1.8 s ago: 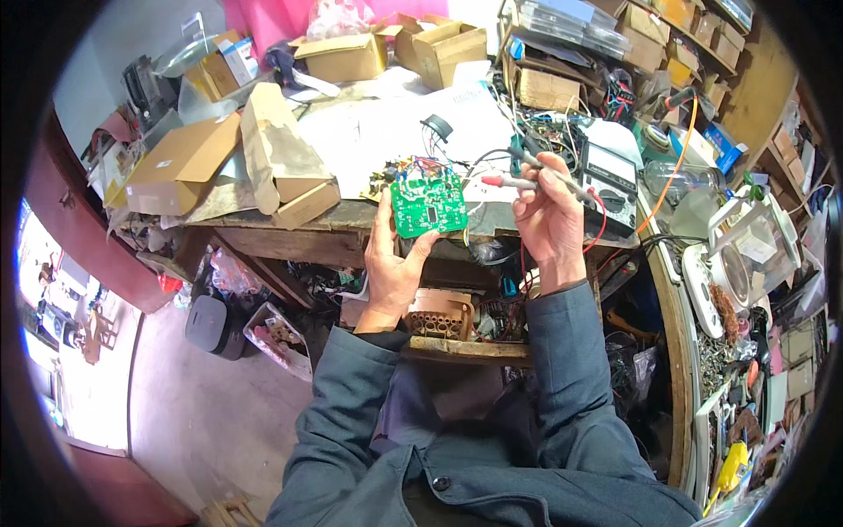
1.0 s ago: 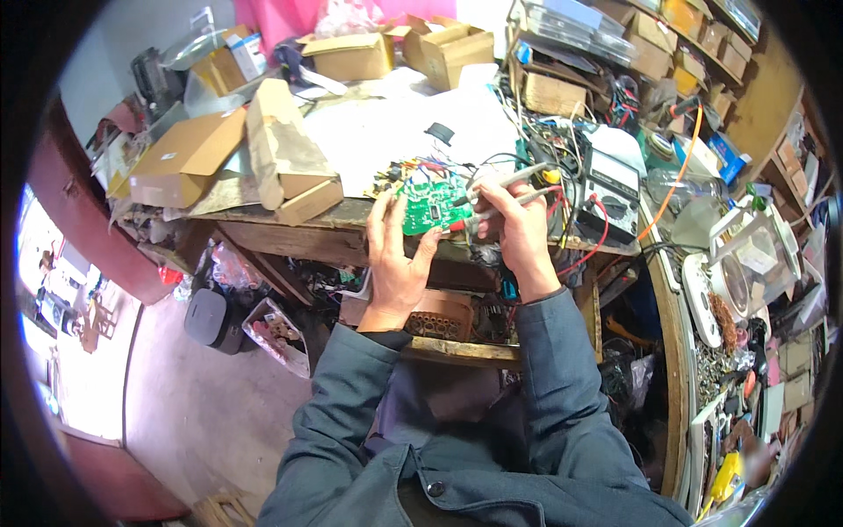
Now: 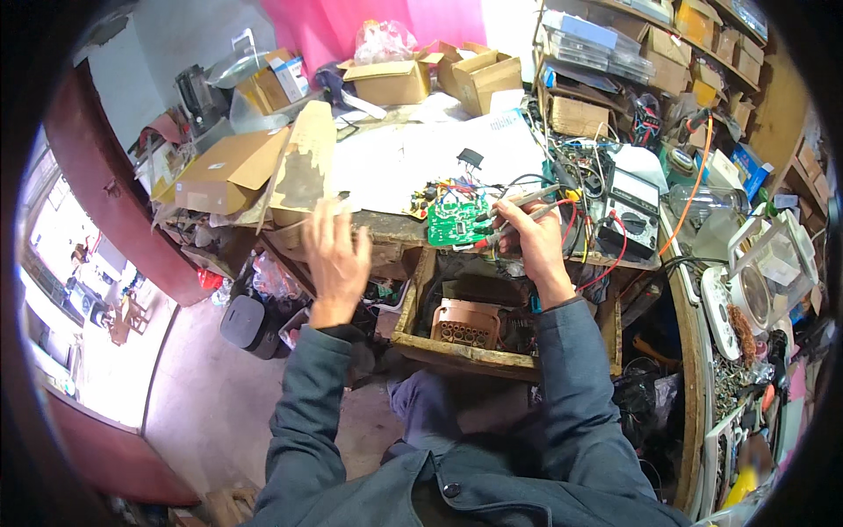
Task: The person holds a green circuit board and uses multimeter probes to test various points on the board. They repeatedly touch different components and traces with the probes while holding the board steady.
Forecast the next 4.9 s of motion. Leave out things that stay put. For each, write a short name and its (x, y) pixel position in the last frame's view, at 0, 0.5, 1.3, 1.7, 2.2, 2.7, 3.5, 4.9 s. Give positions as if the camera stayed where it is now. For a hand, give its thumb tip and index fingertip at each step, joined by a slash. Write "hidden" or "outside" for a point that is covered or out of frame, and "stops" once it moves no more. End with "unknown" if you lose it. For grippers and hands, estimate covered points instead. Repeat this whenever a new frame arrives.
red-tipped multimeter probe: (515, 225) (518, 224) (549, 221) (528, 222) (528, 226) (527, 226) (522, 251) (519, 256)
black-tipped multimeter probe: (520, 202) (522, 200) (542, 200) (527, 202) (528, 206) (526, 205) (514, 218) (506, 228)
left hand: (361, 229)/(349, 203) (430, 229)/(432, 221) (446, 243)/(441, 223) (455, 251)/(442, 224) (459, 254)/(443, 227) stops
right hand: (502, 202)/(497, 208) (506, 200)/(498, 204) (530, 196)/(523, 196) (510, 201)/(505, 203) (509, 203)/(506, 202) (509, 204)/(505, 203) (483, 223)/(485, 218) (475, 234)/(481, 225)

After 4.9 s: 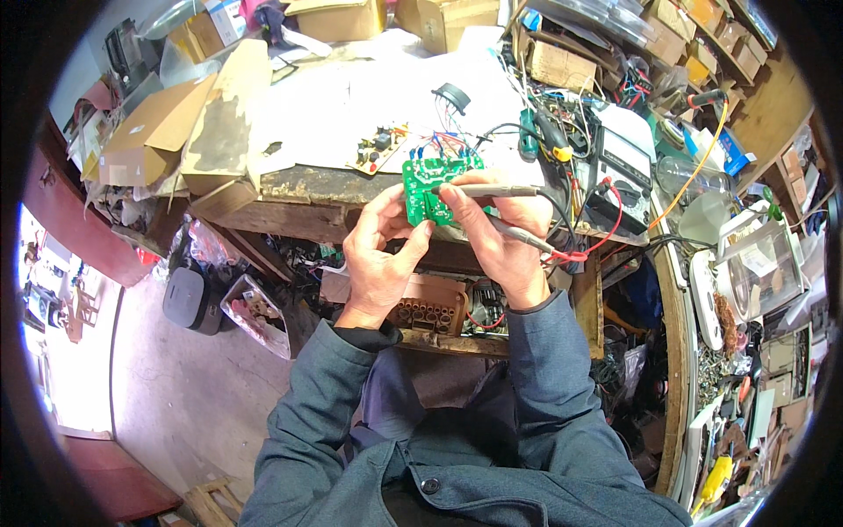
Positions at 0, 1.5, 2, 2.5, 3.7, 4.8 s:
red-tipped multimeter probe: (503, 228) (495, 230) (518, 214) (510, 189) (503, 183) (533, 180)
black-tipped multimeter probe: (487, 191) (472, 188) (506, 173) (506, 151) (495, 148) (528, 149)
right hand: (447, 198)/(454, 186) (444, 195)/(449, 184) (468, 174)/(466, 171) (474, 155)/(471, 151) (462, 154)/(456, 150) (504, 148)/(500, 156)

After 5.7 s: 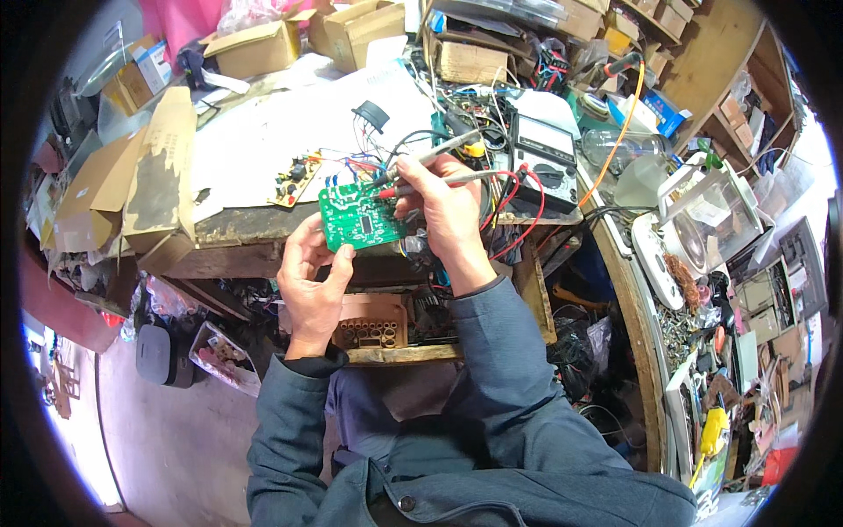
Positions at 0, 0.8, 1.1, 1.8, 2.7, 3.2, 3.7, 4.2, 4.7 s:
green circuit board: (360, 215) (340, 209) (345, 206) (357, 218) (364, 227) (340, 229) stops
red-tipped multimeter probe: (437, 183) (444, 184) (442, 186) (450, 186) (437, 206) (413, 209) (405, 224) (487, 174) (413, 211)
black-tipped multimeter probe: (432, 154) (434, 155) (433, 156) (444, 154) (401, 181) (293, 217) (304, 211) (282, 221) (269, 262)
left hand: (344, 249)/(322, 214) (309, 236)/(306, 222) (309, 233)/(308, 220) (336, 250)/(321, 246) (355, 235)/(349, 207) (305, 212)/(296, 201) (318, 227)/(309, 217) (307, 229)/(306, 223) (309, 244)/(304, 229)
right hand: (403, 162)/(401, 165) (415, 158)/(412, 164) (406, 164)/(404, 166) (416, 157)/(415, 164) (369, 203)/(366, 198) (365, 223)/(365, 204) (362, 246)/(370, 243) (466, 143)/(439, 148) (373, 231)/(390, 203)

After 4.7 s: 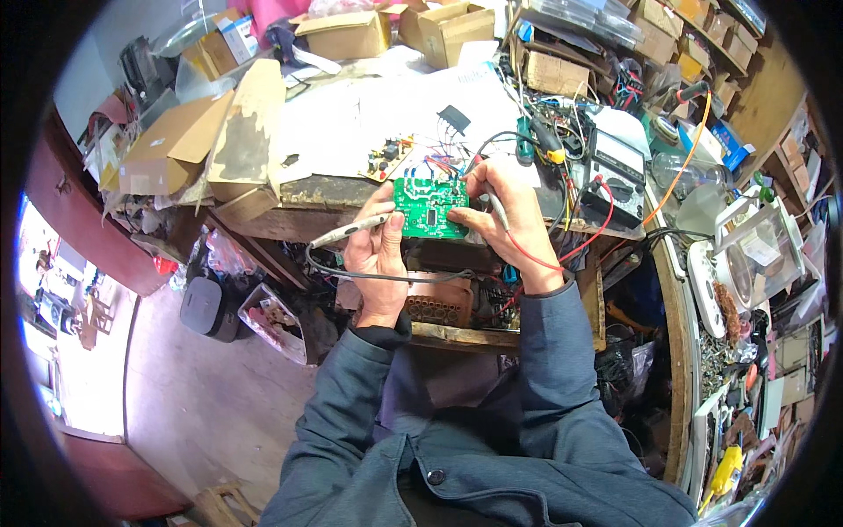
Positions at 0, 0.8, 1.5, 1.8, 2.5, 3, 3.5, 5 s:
red-tipped multimeter probe: (494, 203) (498, 198) (492, 200) (485, 209) (507, 216) (504, 199) stops
right hand: (455, 215)/(474, 192) (457, 206)/(471, 185) (455, 206)/(467, 185) (456, 208)/(464, 184) (469, 195)/(463, 182) (464, 194)/(465, 200) stops

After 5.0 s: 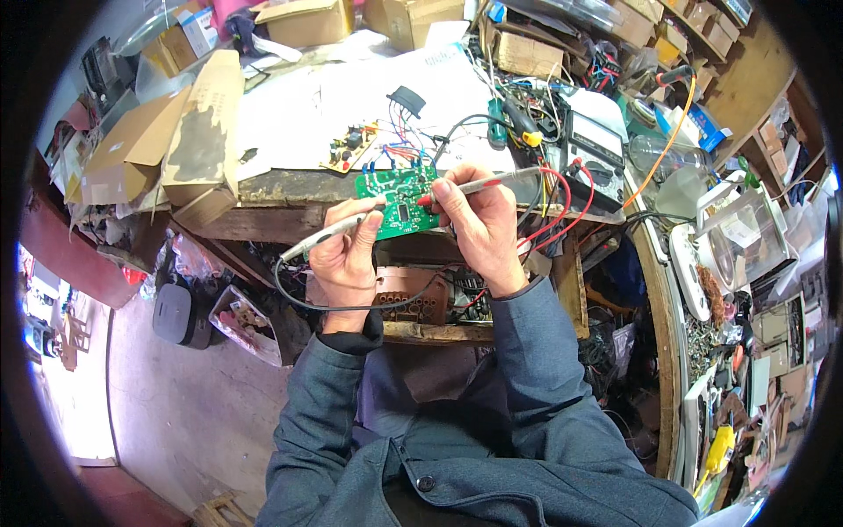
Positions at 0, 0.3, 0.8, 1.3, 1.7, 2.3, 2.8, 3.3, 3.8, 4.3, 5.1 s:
red-tipped multimeter probe: (479, 184) (472, 198) stops
right hand: (433, 185)/(434, 195) (422, 197)/(430, 196) stops

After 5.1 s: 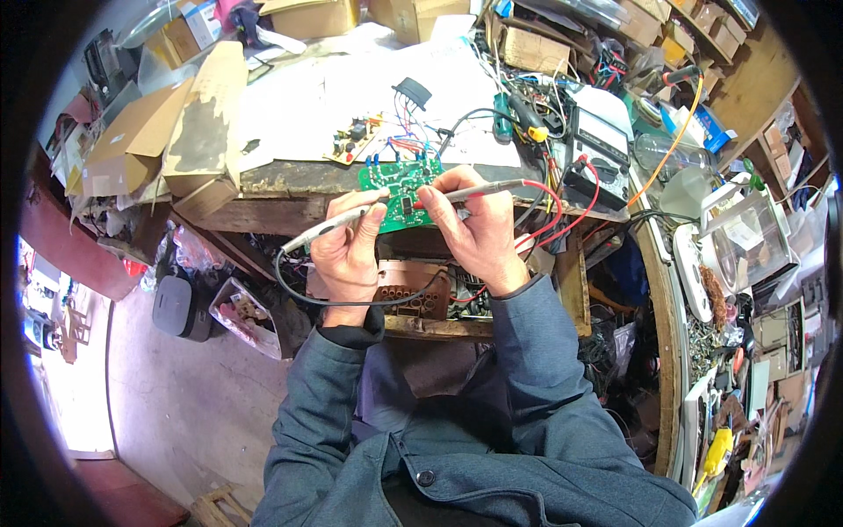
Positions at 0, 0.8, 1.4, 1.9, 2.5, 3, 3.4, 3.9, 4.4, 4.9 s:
right hand: (422, 192)/(431, 195) (419, 195)/(431, 196) (434, 180)/(438, 186) stops

